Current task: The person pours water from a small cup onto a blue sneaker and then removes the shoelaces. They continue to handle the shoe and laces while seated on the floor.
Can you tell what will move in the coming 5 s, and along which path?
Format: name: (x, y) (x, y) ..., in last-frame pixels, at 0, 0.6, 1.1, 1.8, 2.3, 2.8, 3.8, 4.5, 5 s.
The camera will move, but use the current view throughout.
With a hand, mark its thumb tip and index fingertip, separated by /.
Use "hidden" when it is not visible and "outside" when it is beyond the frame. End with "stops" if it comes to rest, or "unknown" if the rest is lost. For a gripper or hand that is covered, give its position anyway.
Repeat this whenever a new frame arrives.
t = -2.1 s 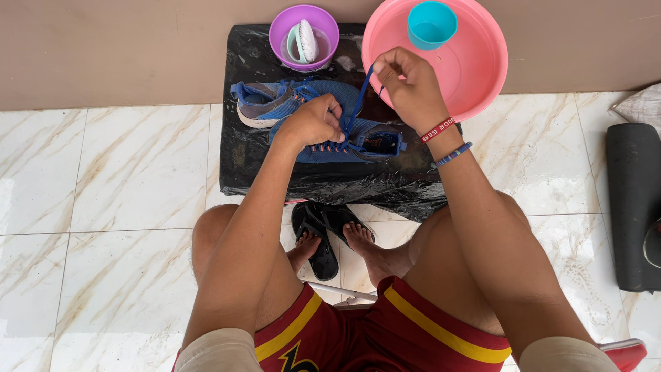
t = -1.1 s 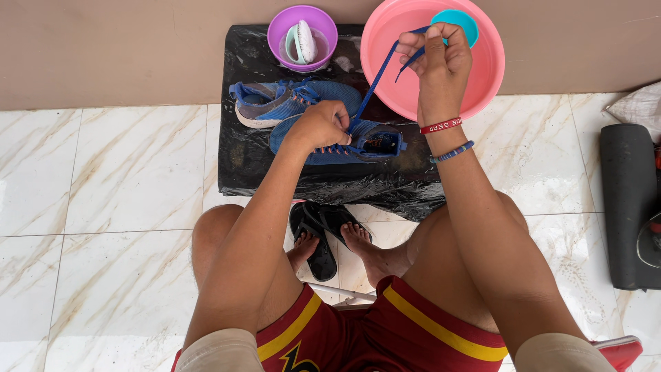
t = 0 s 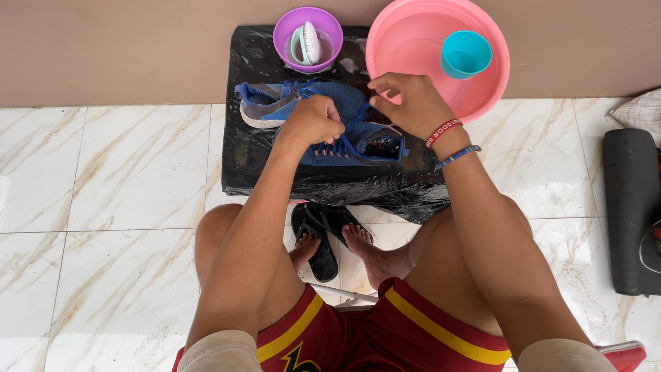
blue shoelace: (356, 117) (341, 106) (342, 136) (344, 140) (345, 126) (353, 127) (353, 123) (333, 144) (335, 133)
left hand: (338, 135)/(337, 132) (332, 87)/(336, 69) (332, 151)/(334, 150) (342, 155)/(338, 155) (332, 130)/(328, 142) (349, 131)/(345, 138) (291, 110)/(288, 119) (326, 138)/(331, 132) (340, 146)/(333, 126)
right hand: (375, 102)/(370, 88) (351, 120)/(346, 121) (352, 137)/(346, 136) (346, 134)/(344, 139) (356, 119)/(357, 122) (362, 97)/(359, 95) (373, 78)/(373, 59) (359, 156)/(344, 143) (355, 115)/(336, 113)

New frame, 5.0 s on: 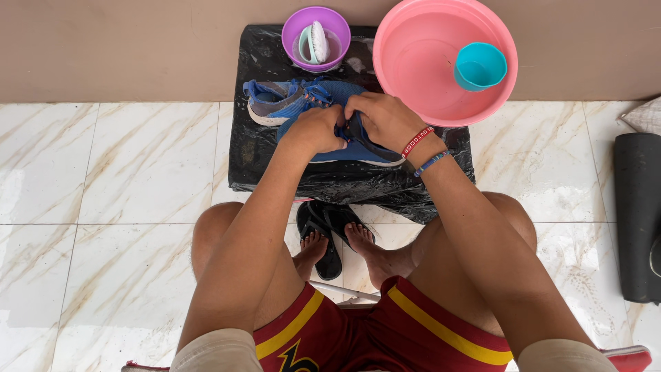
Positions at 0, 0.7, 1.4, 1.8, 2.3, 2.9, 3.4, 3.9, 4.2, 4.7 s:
blue sneaker: (341, 139) (343, 149) (354, 147) (352, 151) (367, 147) (367, 118) (367, 107) stops
small teal cup: (480, 66) (480, 66) (458, 91) (453, 80) (433, 86) (429, 59) (422, 38) (430, 31) (431, 29) (391, 31)
blue shoelace: (342, 131) (340, 146) (336, 147) (340, 149) (354, 139) (353, 105) (352, 98) stops
left hand: (347, 144)/(340, 125) (350, 145)/(348, 129) (357, 125)/(350, 119) (355, 116)/(340, 118) (348, 103)/(342, 111) (339, 79)/(337, 89) (339, 72)/(344, 82) (340, 70)/(343, 81) stops
right hand: (362, 113)/(344, 111) (362, 128)/(354, 130) (469, 95)/(475, 70) (480, 75)/(468, 60) (455, 84)/(456, 67) (460, 63)/(461, 39) (467, 42)/outside (482, 30)/outside (477, 24)/outside (439, 12)/(449, 16)

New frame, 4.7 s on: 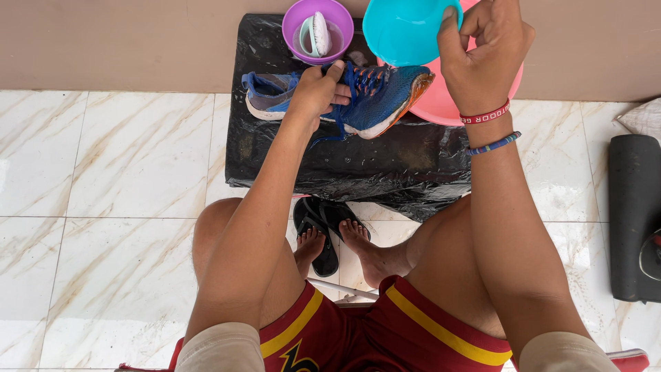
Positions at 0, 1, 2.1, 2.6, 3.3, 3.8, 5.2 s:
blue sneaker: (372, 98) (382, 99) (358, 124) (350, 118) (356, 107) (342, 131) (345, 143)
small teal cup: (411, 23) (498, 24) stops
blue shoelace: (356, 88) (361, 84) (352, 116) (354, 108) (359, 107) (366, 115) (358, 130)
left hand: (341, 62)/(344, 69) (330, 60)/(343, 70) (358, 83)/(323, 104) (356, 69)/(321, 91) (353, 60)/(319, 89) (343, 96)/(306, 100) (338, 114)/(337, 109)
right hand: (453, 5)/(463, 9) (449, 73)/(419, 63) (410, 143)/(397, 119) (369, 108)/(360, 94) (364, 109)/(370, 111) (393, 88)/(403, 103) (375, 133)/(371, 128)

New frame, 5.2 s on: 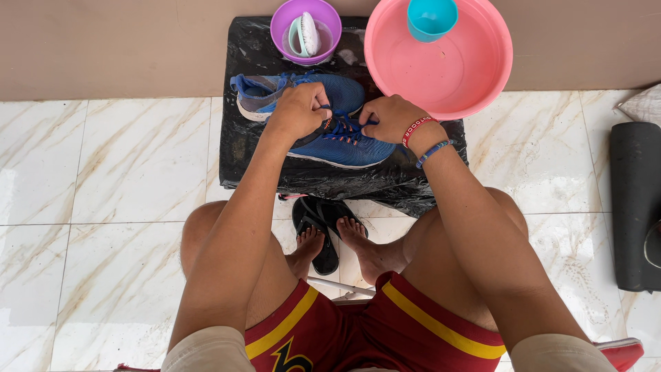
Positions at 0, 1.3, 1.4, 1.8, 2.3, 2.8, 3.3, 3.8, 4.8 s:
blue shoelace: (348, 128) (342, 125) (342, 124) (333, 124) (336, 127) (337, 125) (342, 125) (346, 118) (347, 122)
left hand: (327, 114)/(326, 108) (318, 115)/(310, 92) (319, 116)/(309, 89) (320, 129)/(323, 115) (318, 119)/(322, 110) (320, 116)/(326, 106) (325, 123)/(333, 101) (317, 118)/(329, 103) (331, 140)/(336, 125)
right hand: (365, 130)/(362, 126) (350, 115)/(348, 113) (363, 105)/(361, 104) (340, 130)/(342, 128) (343, 126)/(346, 125) (344, 126)/(344, 122) (342, 122)/(344, 124) (351, 124)/(347, 115) (350, 115)/(347, 111)

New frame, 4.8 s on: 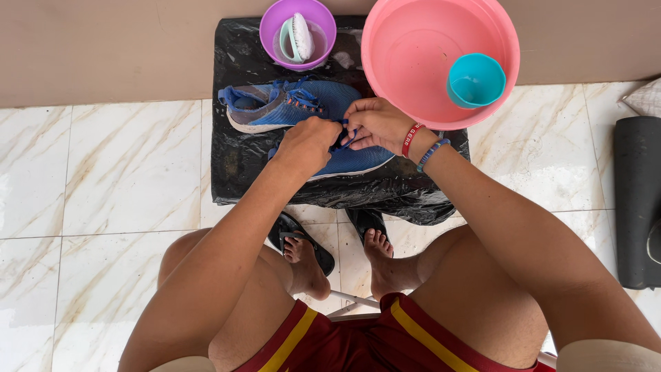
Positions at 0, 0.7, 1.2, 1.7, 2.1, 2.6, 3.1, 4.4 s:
blue shoelace: (344, 136) (343, 135) (345, 128) (352, 135) (356, 133) (373, 132) (337, 144) (341, 143)
left hand: (327, 154)/(332, 138) (323, 153)/(321, 144) (321, 152)/(322, 144) (320, 151)/(329, 132) (313, 153)/(328, 124) (310, 148)/(331, 124) (325, 143)/(321, 127) (321, 140)/(323, 130)
right hand: (347, 129)/(343, 125) (346, 121)/(343, 120) (357, 115)/(345, 108) (358, 146)/(352, 135) (371, 120)/(368, 122) (394, 100)/(392, 105) (342, 135)/(343, 131) (351, 192)/(353, 186)

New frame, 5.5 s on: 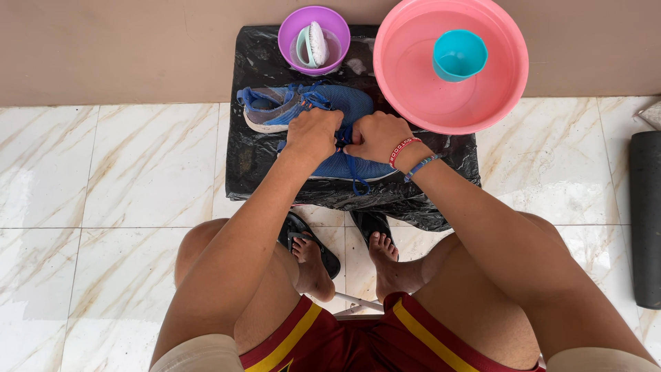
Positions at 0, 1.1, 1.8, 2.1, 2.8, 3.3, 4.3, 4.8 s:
right hand: (349, 150)/(356, 146) (364, 144)/(367, 140) (350, 147)/(357, 141) (352, 147)/(357, 144) (364, 161)/(362, 158) (349, 152)/(353, 151) (385, 191)/(386, 189) (353, 145)/(355, 143)

